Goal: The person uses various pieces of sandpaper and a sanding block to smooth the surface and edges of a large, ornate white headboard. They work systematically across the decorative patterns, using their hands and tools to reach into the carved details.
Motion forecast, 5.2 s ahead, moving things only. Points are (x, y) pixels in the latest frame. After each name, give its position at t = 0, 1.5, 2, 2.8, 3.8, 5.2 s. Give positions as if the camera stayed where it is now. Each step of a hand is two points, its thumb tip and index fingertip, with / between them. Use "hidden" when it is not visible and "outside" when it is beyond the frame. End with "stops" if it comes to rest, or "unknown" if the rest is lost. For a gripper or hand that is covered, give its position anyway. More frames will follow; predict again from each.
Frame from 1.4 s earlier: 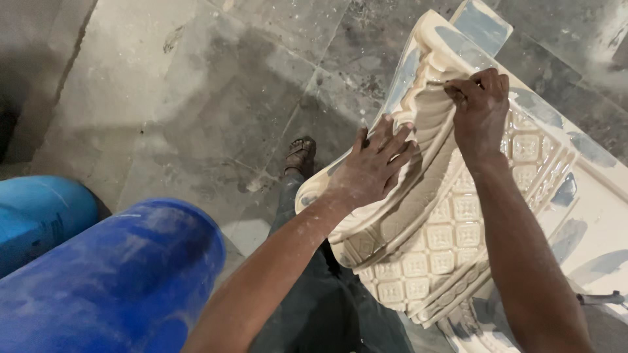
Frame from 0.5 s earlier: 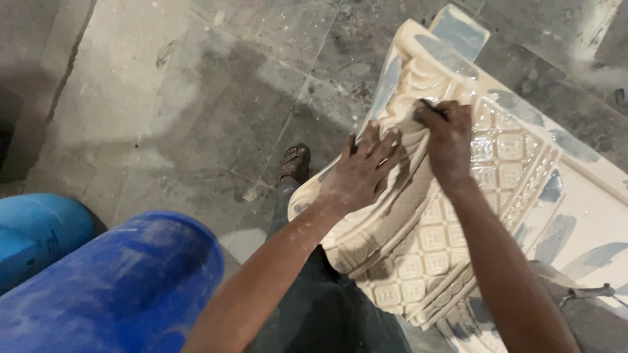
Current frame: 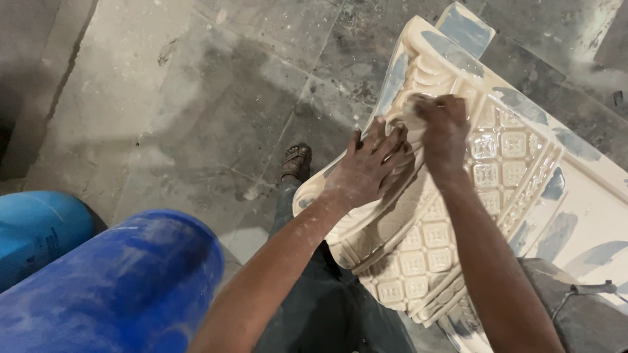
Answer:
small dark folded sandpaper: (417, 104) (435, 114) (411, 138) (394, 131) (396, 128) (422, 135)
left hand: (395, 177)/(410, 148) (374, 158)/(376, 139) (371, 158)/(376, 143) (366, 147)/(374, 138) (359, 146)/(364, 137) (354, 149)/(365, 135)
right hand: (423, 109)/(417, 102) (438, 121)/(436, 120) (412, 144)/(407, 132) (391, 149)/(395, 130) (390, 143)/(391, 131) (443, 148)/(411, 134)

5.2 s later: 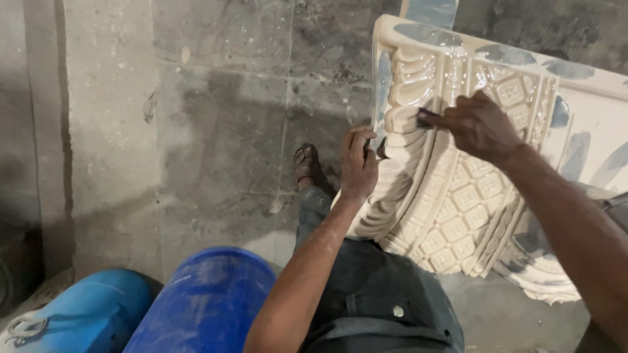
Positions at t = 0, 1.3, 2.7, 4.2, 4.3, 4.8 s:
small dark folded sandpaper: (425, 118) (411, 133) (414, 134) (403, 151) (409, 155) (411, 158)
right hand: (448, 123)/(415, 120) (436, 142)/(413, 125) (433, 139)/(413, 139) (397, 164)/(393, 151) (412, 167)/(419, 143) (415, 166)/(418, 156)

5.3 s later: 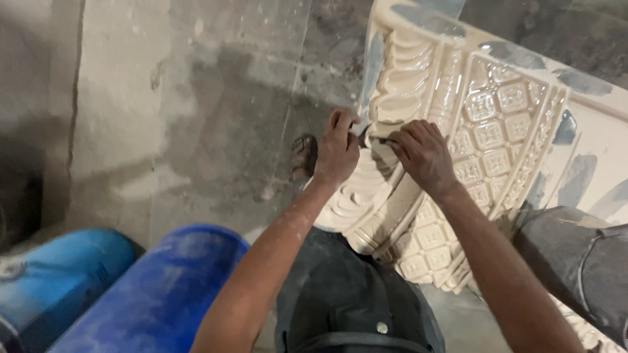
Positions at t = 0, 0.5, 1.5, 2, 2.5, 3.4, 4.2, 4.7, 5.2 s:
small dark folded sandpaper: (387, 141) (391, 134) (398, 146) (401, 141) (401, 140) (389, 143) (386, 156) (403, 139) (377, 156)
right hand: (391, 145)/(394, 138) (393, 135)/(397, 133) (399, 155)/(401, 140) (408, 152)/(407, 143) (400, 155)/(401, 140) (394, 146)/(384, 140) (407, 163)/(392, 156) (413, 139)/(403, 140) (397, 158)/(385, 153)

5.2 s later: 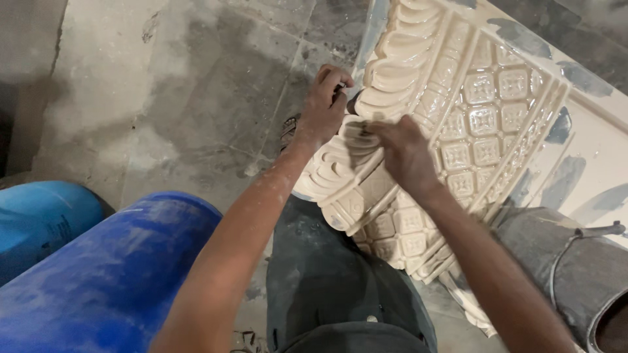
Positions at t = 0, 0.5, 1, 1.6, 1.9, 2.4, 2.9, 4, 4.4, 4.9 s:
small dark folded sandpaper: (366, 127) (360, 125) (355, 121) (360, 126) (396, 123) (397, 118) (581, 195) (377, 134) (350, 137) (388, 139)
left hand: (340, 95)/(346, 86) (342, 94)/(347, 86) (347, 84)/(348, 83) (346, 89)/(349, 85) (346, 86)/(348, 88) (347, 86)/(348, 83) (346, 89)/(347, 85) (328, 145)/(329, 116) (327, 151)/(326, 117) (328, 141)/(326, 116)
right hand: (387, 133)/(375, 125) (378, 126)/(366, 115) (358, 143)/(352, 128) (374, 139)/(365, 130) (398, 132)/(390, 127) (405, 124)/(397, 116) (521, 220)/(526, 177) (375, 138)/(378, 126) (355, 140)/(355, 129) (386, 144)/(382, 136)

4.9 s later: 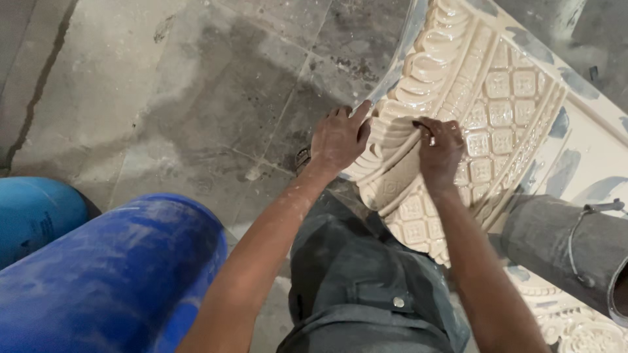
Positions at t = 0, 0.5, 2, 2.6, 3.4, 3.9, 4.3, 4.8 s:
small dark folded sandpaper: (420, 125) (394, 132) (360, 134) (358, 139) (377, 156) (362, 155) stops
left hand: (367, 123)/(366, 100) (352, 122)/(356, 97) (348, 112)/(350, 99) (349, 112)/(352, 100) (348, 106)/(350, 97) (352, 111)/(352, 96) stops
right hand: (417, 129)/(415, 121) (394, 137)/(390, 127) (363, 145)/(362, 130) (362, 152)/(363, 130) (383, 168)/(375, 152) (368, 172)/(368, 145) (372, 183)/(368, 153) (372, 169)/(370, 148)

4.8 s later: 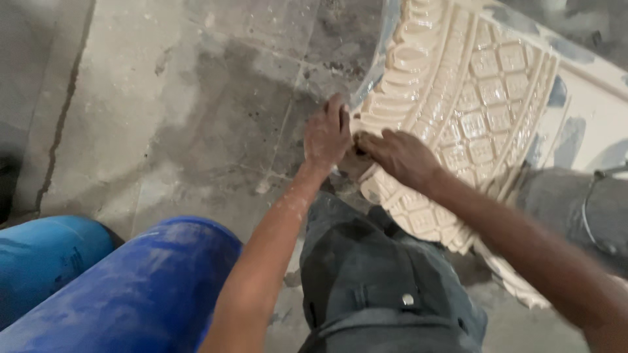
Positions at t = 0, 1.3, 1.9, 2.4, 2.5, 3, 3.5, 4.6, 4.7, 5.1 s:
small dark folded sandpaper: (360, 145) (379, 135) (399, 137) (387, 142) (407, 130) (381, 150) (371, 148) (354, 161) stops
right hand: (371, 162)/(366, 142) (389, 153)/(369, 141) (409, 150)/(390, 137) (397, 155)/(384, 138) (412, 152)/(396, 136) (382, 174)/(370, 145) (372, 171)/(364, 148) (357, 173)/(361, 155) (356, 165)/(358, 151) (372, 170)/(365, 151)

